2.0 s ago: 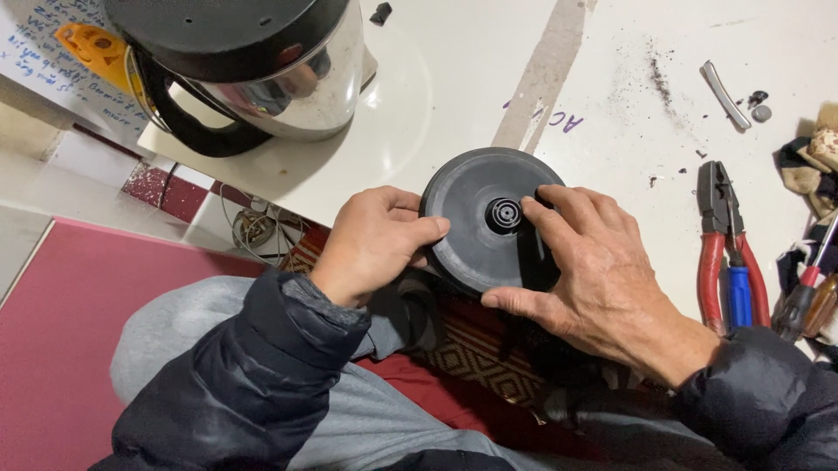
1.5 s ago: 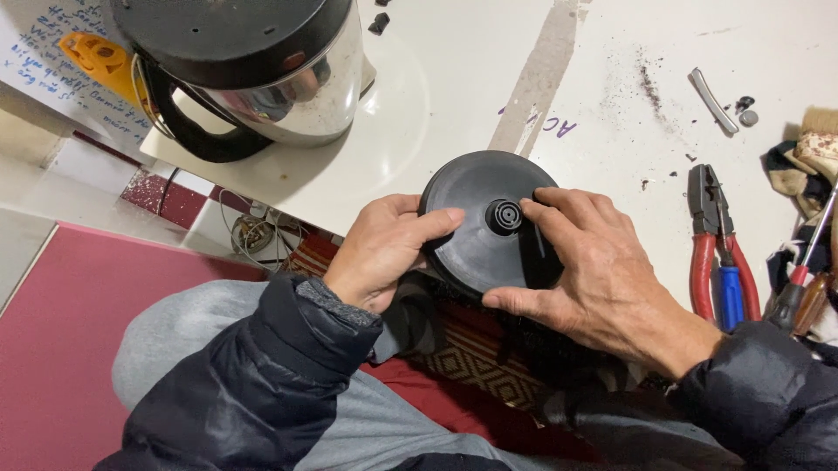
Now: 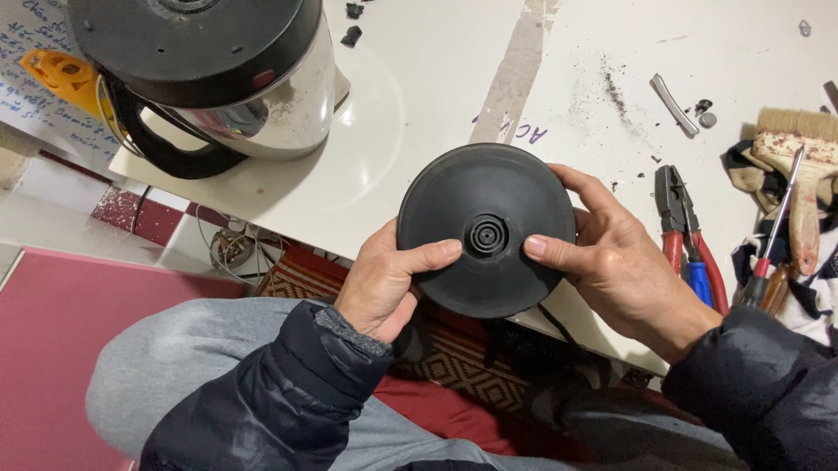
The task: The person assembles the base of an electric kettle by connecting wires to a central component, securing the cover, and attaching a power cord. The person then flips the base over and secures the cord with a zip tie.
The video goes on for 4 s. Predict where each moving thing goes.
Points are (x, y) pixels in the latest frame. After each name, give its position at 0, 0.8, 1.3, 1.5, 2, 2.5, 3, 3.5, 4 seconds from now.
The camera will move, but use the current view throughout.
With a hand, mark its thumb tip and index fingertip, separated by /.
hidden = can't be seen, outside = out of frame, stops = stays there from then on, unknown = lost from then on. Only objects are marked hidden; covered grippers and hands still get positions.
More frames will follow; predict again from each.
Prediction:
round black kettle base with cord: (486, 230) (486, 239) (486, 240) (486, 243) (486, 233) (492, 218) (507, 204) (514, 192) (506, 189)
left hand: (459, 247)/(453, 206) (454, 237)/(461, 217) (469, 240)/(463, 209) (473, 244)/(466, 212) (460, 218)/(458, 197) (474, 198)/(478, 187) (424, 146)/(488, 151) (395, 144)/(509, 158) (447, 168)/(480, 163)
right hand: (528, 245)/(534, 166) (525, 243)/(518, 200) (518, 245)/(518, 202) (518, 248)/(518, 205) (515, 226)/(511, 203) (532, 206)/(535, 189) (563, 177)/(569, 195) (574, 168)/(561, 172) (571, 172)/(555, 160)

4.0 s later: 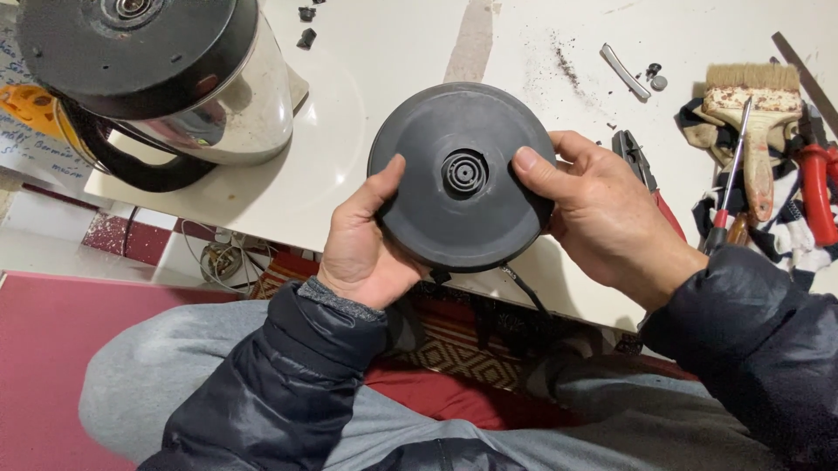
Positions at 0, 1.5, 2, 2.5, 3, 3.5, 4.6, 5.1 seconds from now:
round black kettle base with cord: (462, 177) (457, 169) (464, 185) (480, 214) (480, 218) (481, 225) (489, 212) (494, 188)
left hand: (399, 162)/(436, 154) (414, 181)/(426, 150) (421, 190)/(429, 166) (450, 210)/(451, 185) (445, 220)/(443, 184) (451, 216)/(447, 189) (462, 221)/(459, 184) (467, 191)/(454, 154)
right hand: (520, 152)/(508, 142) (500, 221)/(492, 202) (505, 238)/(491, 207) (513, 219)/(501, 168) (511, 234)/(500, 164) (503, 210)/(521, 143) (502, 203)/(539, 117) (520, 177)/(516, 123)

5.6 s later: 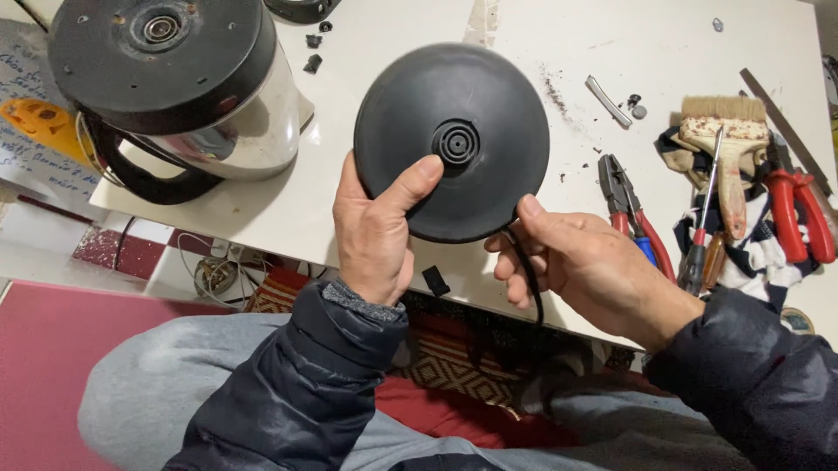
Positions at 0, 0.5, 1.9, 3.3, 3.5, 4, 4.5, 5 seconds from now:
round black kettle base with cord: (452, 143) (452, 133) (514, 202) (463, 278) (468, 279) (477, 284) (476, 286) (473, 290)
left hand: (434, 167)/(399, 123) (434, 166)/(398, 120) (469, 240)/(462, 187) (447, 285)/(434, 242) (449, 286)/(437, 241) (455, 293)/(446, 240) (464, 292)/(450, 242) (465, 294)/(450, 247)
right hand: (522, 202)/(491, 253) (518, 198)/(497, 242) (524, 260)/(518, 204) (486, 397)/(492, 286) (520, 293)/(543, 212) (514, 293)/(515, 243) (516, 295)/(514, 239) (515, 298)/(515, 256)

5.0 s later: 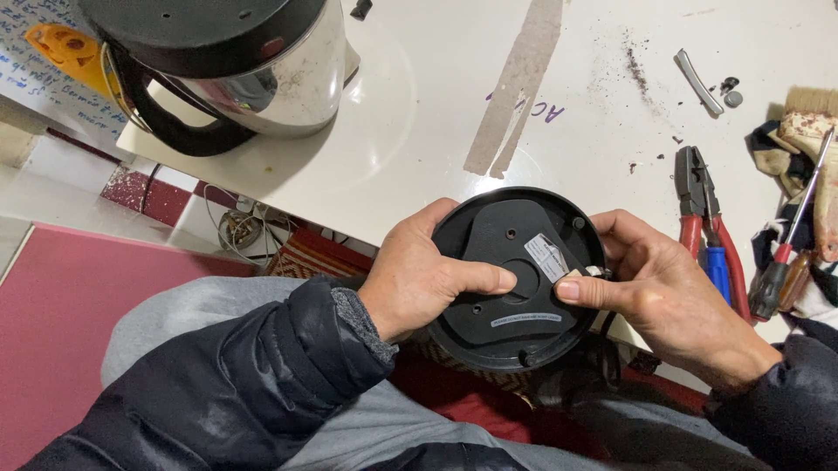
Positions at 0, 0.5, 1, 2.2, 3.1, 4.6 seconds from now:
round black kettle base with cord: (516, 279) (511, 276) (513, 271) (519, 278) (524, 283) (540, 242)
left hand: (511, 284)/(496, 228) (508, 276)/(492, 224) (512, 271)/(493, 219) (515, 274)/(501, 222) (522, 278)/(506, 217) (541, 276)/(515, 225)
right hand: (560, 292)/(565, 245) (570, 296)/(544, 261) (563, 290)/(545, 256) (554, 293)/(534, 267) (546, 295)/(530, 258) (567, 247)/(559, 213)

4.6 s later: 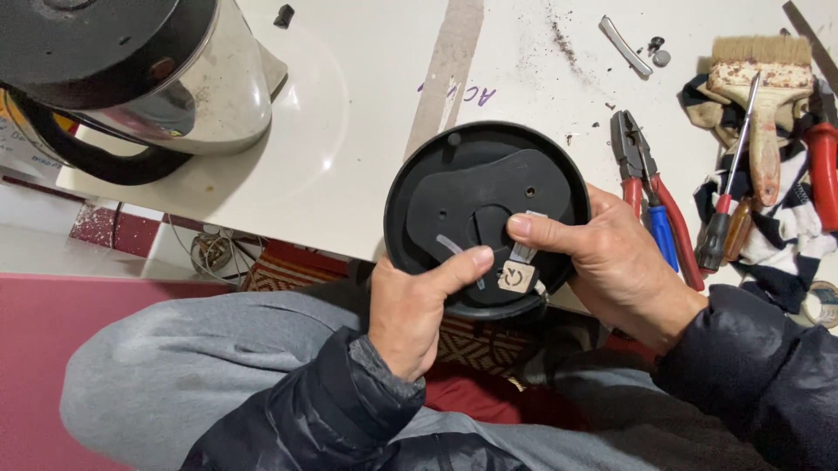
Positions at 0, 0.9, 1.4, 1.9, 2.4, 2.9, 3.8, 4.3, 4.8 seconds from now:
round black kettle base with cord: (487, 221) (485, 232) (481, 232) (468, 220) (469, 215) (440, 227) (466, 210) (471, 208) (474, 206)
left hand: (488, 254)/(462, 208) (484, 245)/(464, 217) (478, 243)/(458, 211) (466, 228)/(447, 201) (477, 220)/(449, 191) (468, 224)/(443, 195) (469, 220)/(448, 197) (473, 212)/(450, 191) (480, 207)/(448, 186)
right hand: (511, 223)/(505, 191) (503, 247)/(496, 214) (499, 248)/(496, 217) (524, 252)/(522, 232) (571, 271)/(559, 274) (604, 225)/(601, 212) (593, 167)/(596, 170) (571, 211)/(564, 207) (552, 211)/(547, 207)

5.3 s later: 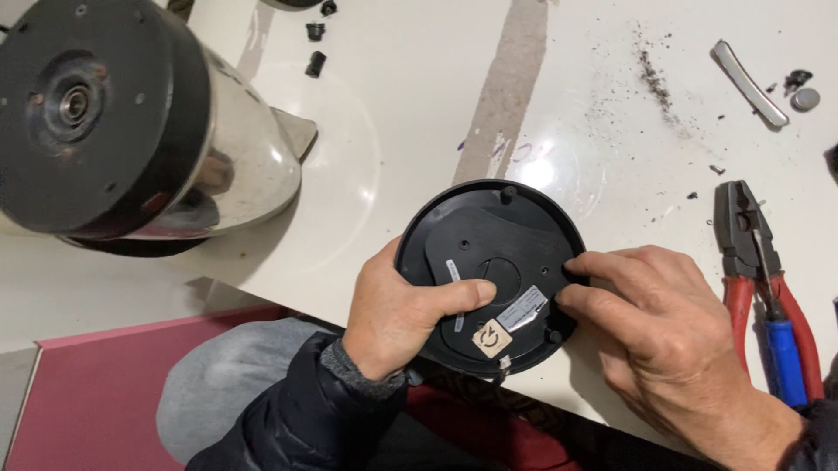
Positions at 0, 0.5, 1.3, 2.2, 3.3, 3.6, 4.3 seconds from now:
round black kettle base with cord: (491, 276) (484, 277) (477, 281) (477, 284) (468, 281) stops
left hand: (489, 288)/(468, 247) (480, 287)/(458, 245) (469, 297)/(453, 253) (467, 304)/(451, 260) (468, 294)/(449, 253) (465, 291)/(449, 254) (463, 291)/(442, 254)
right hand: (604, 294)/(565, 295) (560, 297)/(557, 277) (470, 347)/(466, 338) (476, 354)/(473, 331) (466, 335)/(476, 355) (469, 330)/(473, 344) (470, 327)/(476, 349)

